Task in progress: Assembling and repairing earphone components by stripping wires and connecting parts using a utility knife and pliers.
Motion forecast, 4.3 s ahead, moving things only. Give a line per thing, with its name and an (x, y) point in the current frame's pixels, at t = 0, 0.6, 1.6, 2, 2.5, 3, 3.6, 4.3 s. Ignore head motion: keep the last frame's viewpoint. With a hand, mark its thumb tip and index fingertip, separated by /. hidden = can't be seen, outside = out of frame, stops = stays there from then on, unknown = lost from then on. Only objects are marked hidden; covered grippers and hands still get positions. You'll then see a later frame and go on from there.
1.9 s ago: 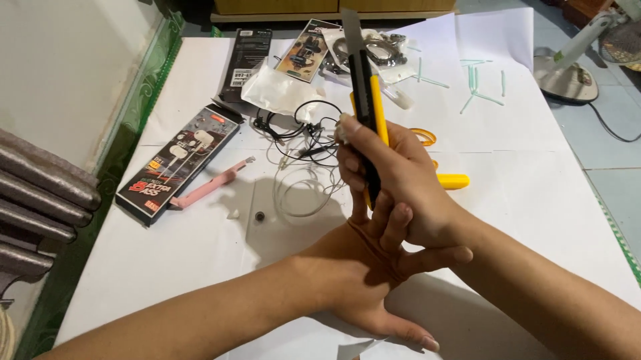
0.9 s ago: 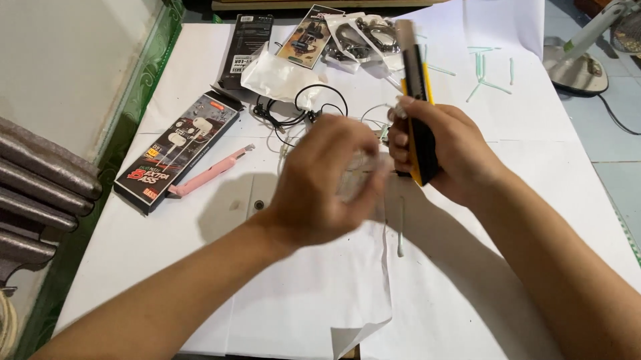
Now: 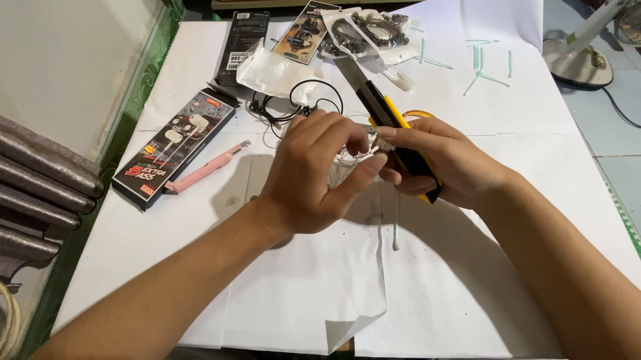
yellow and black utility knife: (390, 125) (388, 118) (394, 171) (392, 176) (391, 174) (390, 176) (383, 186) (393, 192)
white wired earphones: (353, 158) (359, 150) (327, 157) (328, 159) (328, 162) (329, 163) (334, 173) (338, 168)
left hand: (378, 157)/(361, 156) (375, 145)/(386, 126) (330, 106)/(333, 111) (331, 105)/(326, 117) (327, 101)/(323, 115) (331, 107)/(325, 120) (337, 114)/(328, 127) (340, 142)/(341, 142)
right hand: (381, 132)/(390, 169) (384, 123)/(393, 159) (398, 160)/(398, 202) (394, 162)/(394, 204) (394, 159)/(400, 203) (389, 160)/(396, 205) (380, 170)/(386, 232) (383, 171)/(391, 204)

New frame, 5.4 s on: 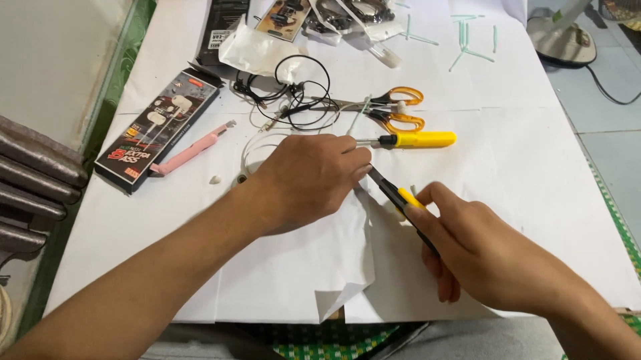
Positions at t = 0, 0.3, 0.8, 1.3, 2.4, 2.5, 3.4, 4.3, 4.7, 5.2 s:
yellow and black utility knife: (406, 203) (406, 204) (402, 208) (407, 218) (398, 211) (398, 210) (398, 211) (393, 210) stops
left hand: (362, 170)/(348, 172) (356, 170)/(339, 176) (360, 170)/(340, 177) (358, 170)/(340, 177) (356, 170)/(340, 174) (357, 170)/(338, 175) (356, 170)/(337, 175) (355, 169)/(336, 177) (355, 169)/(336, 176) (359, 172)/(342, 176)
right hand: (414, 210)/(431, 238) (410, 206)/(428, 245) (410, 215)/(429, 262) (419, 223)/(432, 271) (404, 218)/(423, 261) (406, 215)/(420, 260) (406, 217)/(420, 263) (401, 219)/(422, 258) (399, 221)/(418, 252) (401, 232)/(424, 252)

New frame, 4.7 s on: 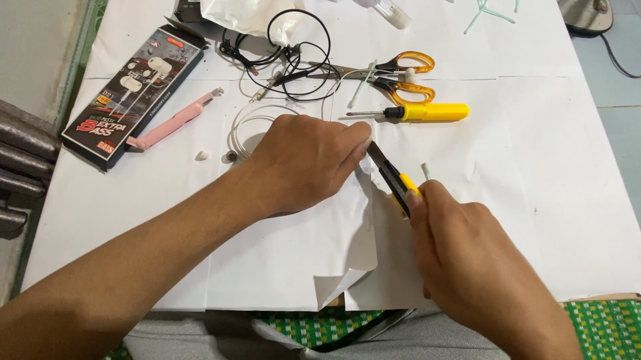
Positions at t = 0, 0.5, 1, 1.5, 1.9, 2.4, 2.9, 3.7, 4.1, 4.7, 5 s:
yellow and black utility knife: (402, 189) (404, 188) (417, 191) (408, 191) (404, 191) (403, 193) (409, 195) (403, 193) stops
white wired earphones: (248, 121) (248, 124) (261, 122) (262, 122) (260, 121) (257, 123) (263, 123) (261, 125) (262, 124) (258, 131) (260, 130)
left hand: (361, 145)/(340, 153) (366, 148)/(346, 153) (379, 152)/(363, 155) (373, 143)/(354, 158) (369, 137)/(349, 152) (369, 151)/(351, 162) (367, 159)/(354, 165) (372, 162)/(354, 162) (370, 166)/(364, 150) (369, 160)/(372, 162) (370, 161)/(367, 171)
right hand: (409, 204)/(429, 237) (410, 215)/(434, 236) (422, 212)/(444, 240) (413, 215)/(434, 239) (405, 216)/(425, 242) (406, 217)/(427, 244) (418, 226)/(439, 245) (406, 217)/(430, 248) (403, 224)/(425, 247) (405, 217)/(427, 243) (404, 219)/(428, 242)

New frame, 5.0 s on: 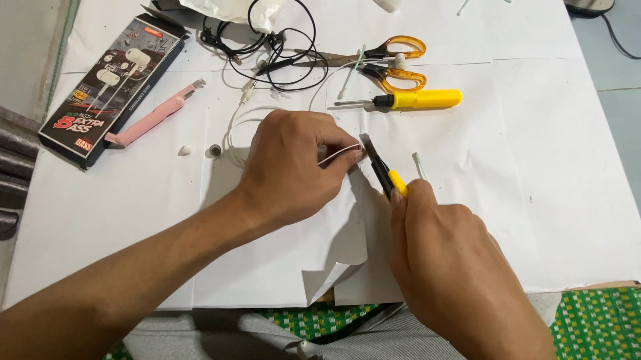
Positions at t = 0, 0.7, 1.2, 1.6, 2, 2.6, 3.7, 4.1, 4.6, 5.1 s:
yellow and black utility knife: (391, 181) (394, 185) (392, 188) (392, 187) (396, 183) (394, 183) (400, 189) (407, 201) (460, 189) (429, 195)
left hand: (358, 151)/(355, 162) (359, 153)/(355, 159) (358, 152)/(351, 159) (358, 151)/(347, 163) (365, 150)/(342, 161) (358, 148)/(347, 154) (356, 154)/(341, 172) (360, 150)/(351, 158) (359, 146)/(350, 152) (361, 145)/(350, 158)
right hand: (395, 210)/(420, 234) (399, 219)/(425, 242) (399, 219)/(422, 245) (399, 218)/(423, 244) (398, 209)/(418, 235) (398, 207)/(422, 237) (404, 211)/(431, 247) (416, 225)/(432, 257) (466, 209)/(456, 173) (448, 218)/(429, 176)

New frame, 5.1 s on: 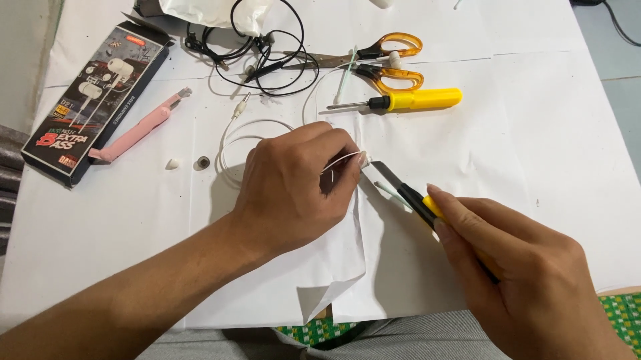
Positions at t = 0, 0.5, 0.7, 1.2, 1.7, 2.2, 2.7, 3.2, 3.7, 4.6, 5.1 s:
yellow and black utility knife: (428, 208) (423, 207) (422, 205) (409, 204) (402, 201) (404, 204) (402, 196) (400, 198) (398, 197) (392, 192) (390, 192)
left hand: (354, 157)/(343, 170) (357, 157)/(339, 170) (356, 156)/(341, 168) (356, 157)/(352, 161) (357, 156)/(351, 161) (353, 154)/(345, 161) (353, 155)/(344, 162) (353, 155)/(336, 167) (352, 156)/(338, 166) (354, 154)/(346, 165) (352, 165)/(342, 168)
right hand: (448, 233)/(427, 188) (443, 232)/(424, 189) (443, 231)/(423, 188) (427, 242)/(415, 190) (414, 237)/(409, 195) (418, 238)/(413, 196) (416, 219)/(408, 184) (410, 220)/(403, 199) (408, 216)/(404, 189) (401, 226)/(407, 183) (402, 225)/(406, 185)

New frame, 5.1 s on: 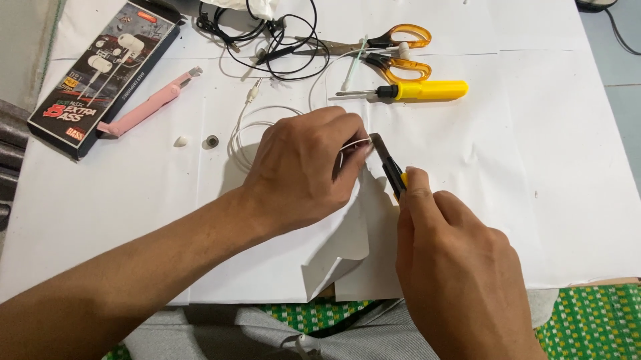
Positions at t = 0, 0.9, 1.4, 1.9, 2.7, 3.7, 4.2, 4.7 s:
yellow and black utility knife: (397, 178) (395, 177) (391, 169) (392, 167) (411, 180) (428, 70) (413, 86) (403, 99)
white wired earphones: (246, 122) (244, 125) (243, 127) (245, 126) (245, 126) (351, 106) (351, 110) (352, 119)
left hand: (362, 149)/(352, 152) (356, 152)/(346, 158) (359, 148)/(345, 159) (362, 152)/(349, 155) (361, 153)/(349, 159) (349, 91)/(329, 122) (349, 89)/(339, 124) (352, 92)/(327, 132)
right hand: (408, 210)/(412, 171) (412, 218)/(413, 172) (402, 196)/(405, 166) (401, 195)/(407, 158) (424, 202)/(420, 175) (400, 91)/(403, 111) (390, 106)/(373, 112) (375, 123)/(359, 120)

